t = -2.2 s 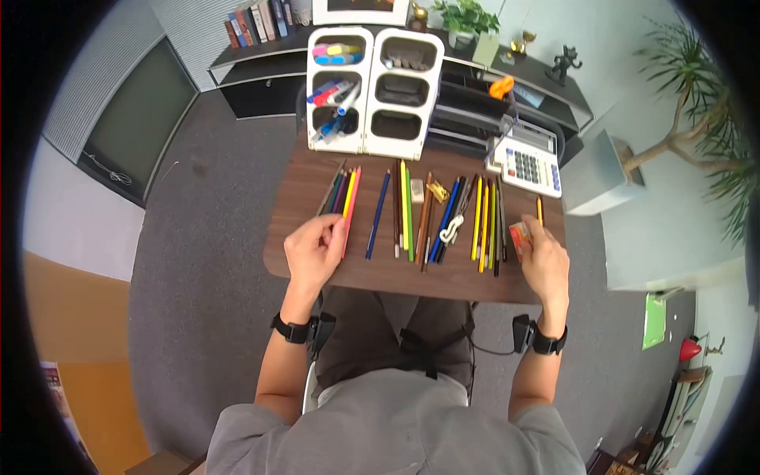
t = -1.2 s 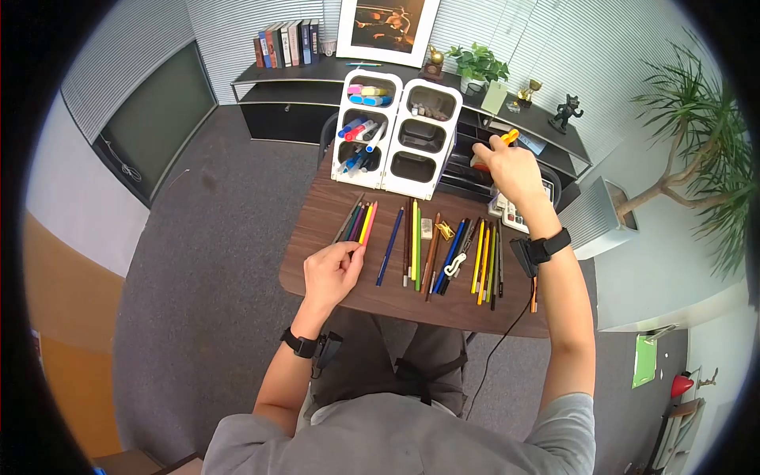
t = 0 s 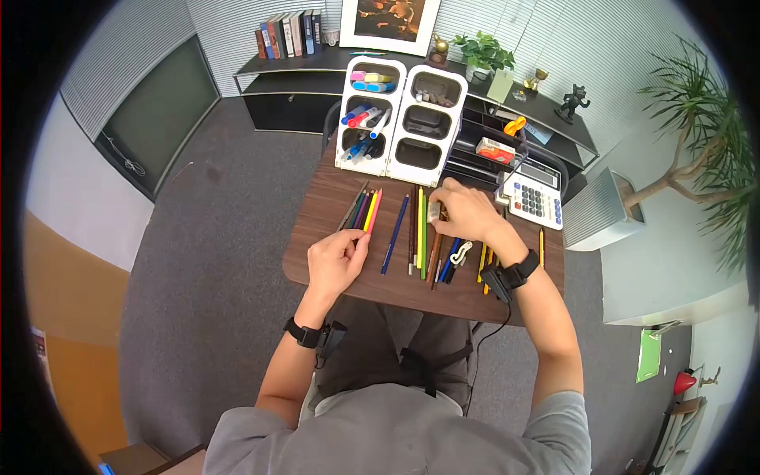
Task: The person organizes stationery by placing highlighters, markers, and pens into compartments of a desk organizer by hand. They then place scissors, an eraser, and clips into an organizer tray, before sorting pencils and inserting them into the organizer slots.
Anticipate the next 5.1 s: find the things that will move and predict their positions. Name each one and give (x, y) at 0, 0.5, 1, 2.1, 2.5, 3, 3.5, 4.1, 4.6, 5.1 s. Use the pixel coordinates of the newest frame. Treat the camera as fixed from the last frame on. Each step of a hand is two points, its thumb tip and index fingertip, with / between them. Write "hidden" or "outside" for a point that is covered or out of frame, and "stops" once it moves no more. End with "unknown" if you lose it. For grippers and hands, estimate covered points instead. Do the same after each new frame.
small white eraser: (435, 211) (471, 137) (465, 140) stops
white plastic clip: (461, 253) (461, 253) (461, 253) (461, 253) (460, 258) (471, 250) stops
right hand: (440, 221)/(438, 201) (480, 145)/(472, 127) (474, 142)/(469, 131) (492, 260)/(496, 251) (472, 260)/(469, 247) (481, 254)/(483, 249) stops

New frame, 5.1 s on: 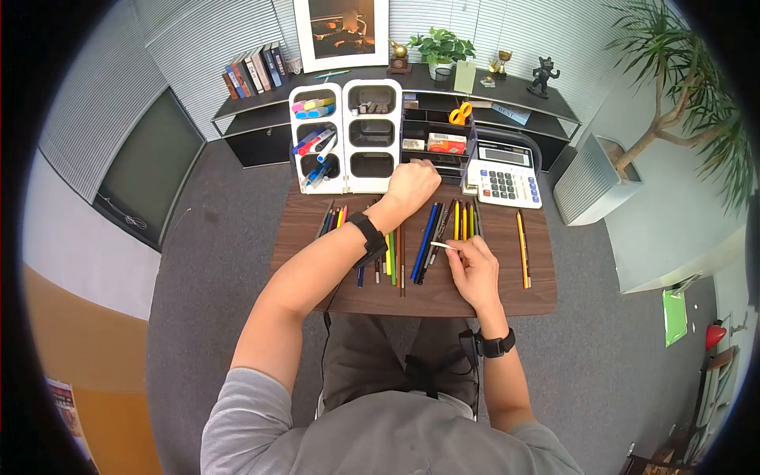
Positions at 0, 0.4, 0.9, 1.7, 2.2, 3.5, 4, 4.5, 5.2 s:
white plastic clip: (442, 245) (442, 242) (440, 170) (431, 168) hidden hidden hidden hidden hidden
left hand: (423, 174)/(421, 170) (395, 201)/(391, 199) (369, 246)/(364, 245) (335, 261)/(331, 260) (336, 263)/(331, 263) (339, 264)/(334, 266) stops
right hand: (451, 250)/(452, 245) (452, 251)/(452, 246) (458, 179)/(460, 184) (418, 181)/(420, 173) (426, 171)/(422, 164) (421, 166)/(434, 169) (421, 171)/(435, 173) (412, 180)/(426, 181) (422, 171)/(423, 166)

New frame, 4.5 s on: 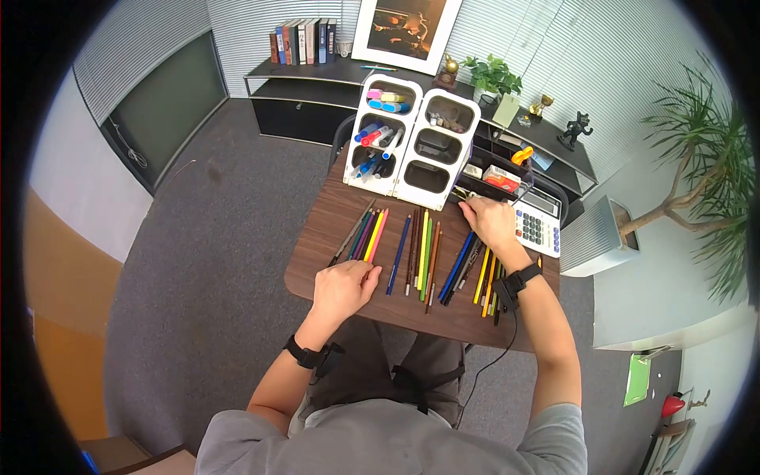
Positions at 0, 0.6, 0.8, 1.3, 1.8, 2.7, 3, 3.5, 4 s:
right hand: (462, 203)/(473, 208) (472, 197)/(472, 192) (474, 195)/(474, 189) (468, 202)/(471, 204) (467, 209)/(468, 196) (475, 189)/(475, 193) (471, 196)/(466, 195) (474, 212)/(480, 198) (508, 243)/(506, 243)

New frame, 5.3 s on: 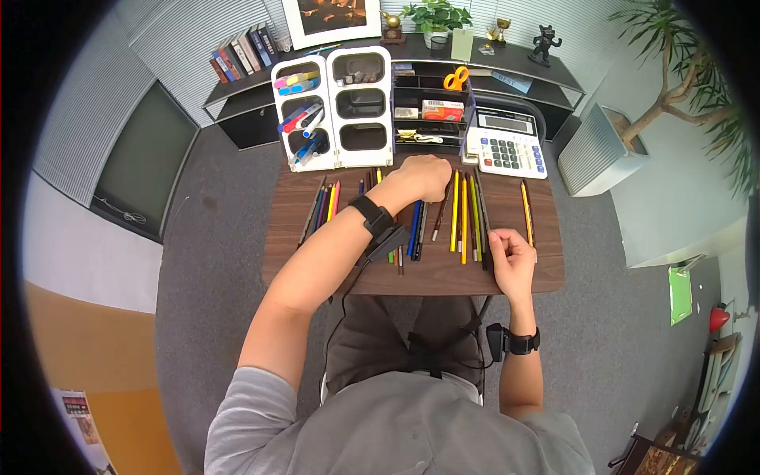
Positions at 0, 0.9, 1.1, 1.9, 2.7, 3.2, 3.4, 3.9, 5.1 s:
left hand: (435, 195)/(430, 191) (451, 148)/(448, 148) (449, 147)/(447, 146) (450, 165)/(434, 160) (435, 151)/(434, 148) (447, 146)/(445, 142) (446, 148)/(445, 141) (430, 156)/(430, 153) (439, 149)/(437, 146)

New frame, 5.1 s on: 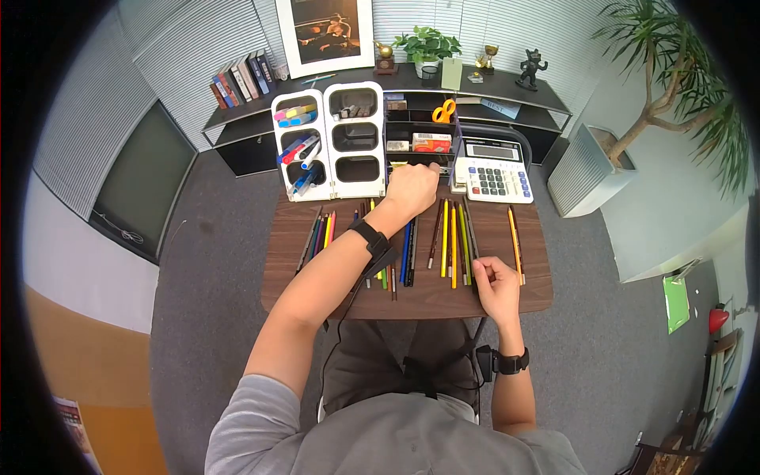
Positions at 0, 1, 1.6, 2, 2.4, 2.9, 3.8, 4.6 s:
dark brown pencil with white end: (519, 243) (519, 243) (519, 243) (519, 243) (484, 235) (474, 230) stops
orange-yellow pencil: (515, 245) (515, 245) (515, 245) (515, 245) (482, 237) (472, 235) stops
bunch of pink, yellow and dark pencils: (323, 234) (323, 234) (323, 234) (323, 234) (312, 255) (310, 254) (320, 253) (316, 256)
left hand: (429, 180)/(427, 176) (430, 183)/(424, 177) (400, 227)/(393, 209) (301, 254)/(295, 249) (309, 258)/(298, 253) (310, 256)/(301, 256) (322, 260)/(312, 256) (321, 263)/(311, 258)

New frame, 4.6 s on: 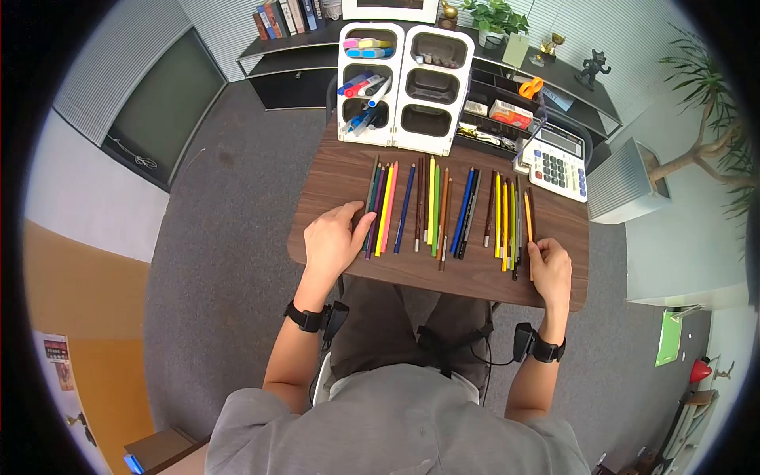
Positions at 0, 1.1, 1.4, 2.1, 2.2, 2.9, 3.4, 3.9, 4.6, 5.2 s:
dark brown pencil with white end: (533, 220) (479, 260) (448, 247) (419, 108) (414, 92) (424, 98) stops
orange-yellow pencil: (528, 222) (534, 238) (534, 238) (534, 238) (534, 238) (539, 233) (538, 224) (539, 237) stops
gray pencil: (519, 221) (519, 221) (519, 221) (519, 221) (519, 221) (519, 221) (519, 221) (516, 216) (522, 207) (463, 160)
bunch of pink, yellow and dark pencils: (381, 209) (391, 224) stops
left hand: (370, 215)/(357, 207) (433, 274)/(414, 251) (436, 271)/(436, 267) (420, 115)/(415, 109) (417, 111)/(411, 100) (416, 152)/(401, 138) (459, 248)/(445, 239) (470, 246)/(456, 238) (478, 254)/(464, 247) (454, 190)/(455, 182)
right hand: (532, 245)/(537, 250) (478, 238)/(482, 241) (450, 233)/(450, 237) (539, 233)/(537, 244) (538, 234)/(536, 245) (527, 237)/(535, 240) (522, 231)/(530, 231) (515, 231)/(522, 238) (518, 228)/(516, 236) (486, 231)/(485, 233)

